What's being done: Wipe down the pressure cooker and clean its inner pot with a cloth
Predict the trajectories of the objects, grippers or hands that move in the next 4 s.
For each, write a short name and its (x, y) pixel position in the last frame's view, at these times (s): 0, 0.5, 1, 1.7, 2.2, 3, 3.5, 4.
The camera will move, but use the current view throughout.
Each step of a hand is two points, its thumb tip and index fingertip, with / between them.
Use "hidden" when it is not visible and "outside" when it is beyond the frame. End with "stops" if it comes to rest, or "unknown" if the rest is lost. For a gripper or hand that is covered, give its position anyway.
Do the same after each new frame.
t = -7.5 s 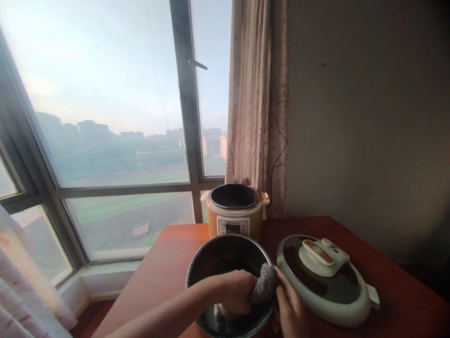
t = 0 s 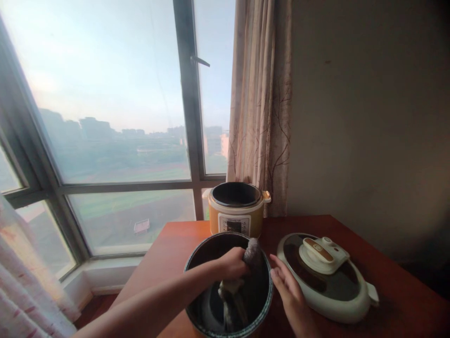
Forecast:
dark metal inner pot: (229, 285) (229, 285) (237, 290) (234, 293) (236, 289) (234, 286) (235, 286) (236, 290)
gray patterned cloth: (240, 277) (257, 273) (255, 320) (245, 264) (265, 285) (257, 300) (243, 265) (263, 302)
left hand: (248, 277)/(250, 274) (245, 296)/(253, 291) outside/(237, 334) (239, 272)/(245, 268) (255, 308)/(258, 299) (236, 312)/(243, 308) (245, 270)/(249, 264) (241, 322)/(249, 316)
right hand: (274, 268)/(270, 256) (269, 284)/(268, 265) (271, 253)/(267, 247) (286, 286)/(278, 277) (282, 290)/(276, 277) (274, 261)/(265, 253) (278, 263)/(271, 255) (281, 298)/(282, 281)

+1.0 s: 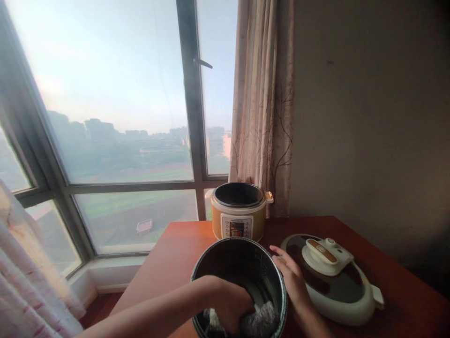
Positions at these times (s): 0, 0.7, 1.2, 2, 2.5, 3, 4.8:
dark metal inner pot: (239, 289) (237, 292) (238, 289) (236, 286) (237, 286) (238, 289) (232, 298)
gray patterned cloth: (257, 320) (247, 264) (267, 285) (259, 299) (245, 265) (266, 302) hidden
left hand: (237, 337)/(240, 333) (241, 272)/(247, 268) (257, 308)/(260, 299) (239, 312)/(246, 307) (247, 270)/(251, 264) (243, 321)/(251, 315) unknown
right hand: (273, 254)/(269, 247) (289, 286)/(280, 277) (284, 290)/(278, 277) (276, 261)/(267, 254) (280, 263)/(273, 256) (283, 298)/(284, 281) (265, 252)/(263, 241)

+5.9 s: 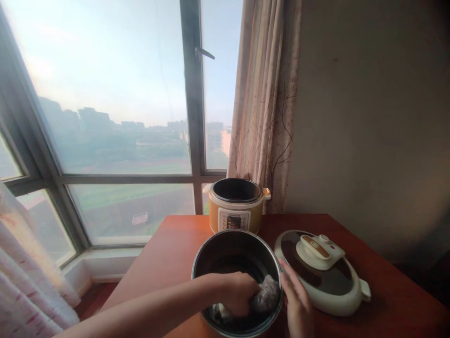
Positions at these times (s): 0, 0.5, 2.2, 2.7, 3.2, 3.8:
gray patterned cloth: (263, 296) (254, 301) (256, 275) (264, 282) (250, 306) (248, 262)
left hand: (242, 312)/(250, 310) (236, 314)/(240, 314) (254, 293)/(260, 287) (247, 307)/(259, 300) (227, 318)/(237, 316) (256, 265)/(259, 259)
right hand: (282, 270)/(278, 259) (268, 252)/(264, 247) (275, 285)/(271, 269) (276, 262)/(273, 250) (280, 257)/(280, 249) (278, 289)/(280, 272)

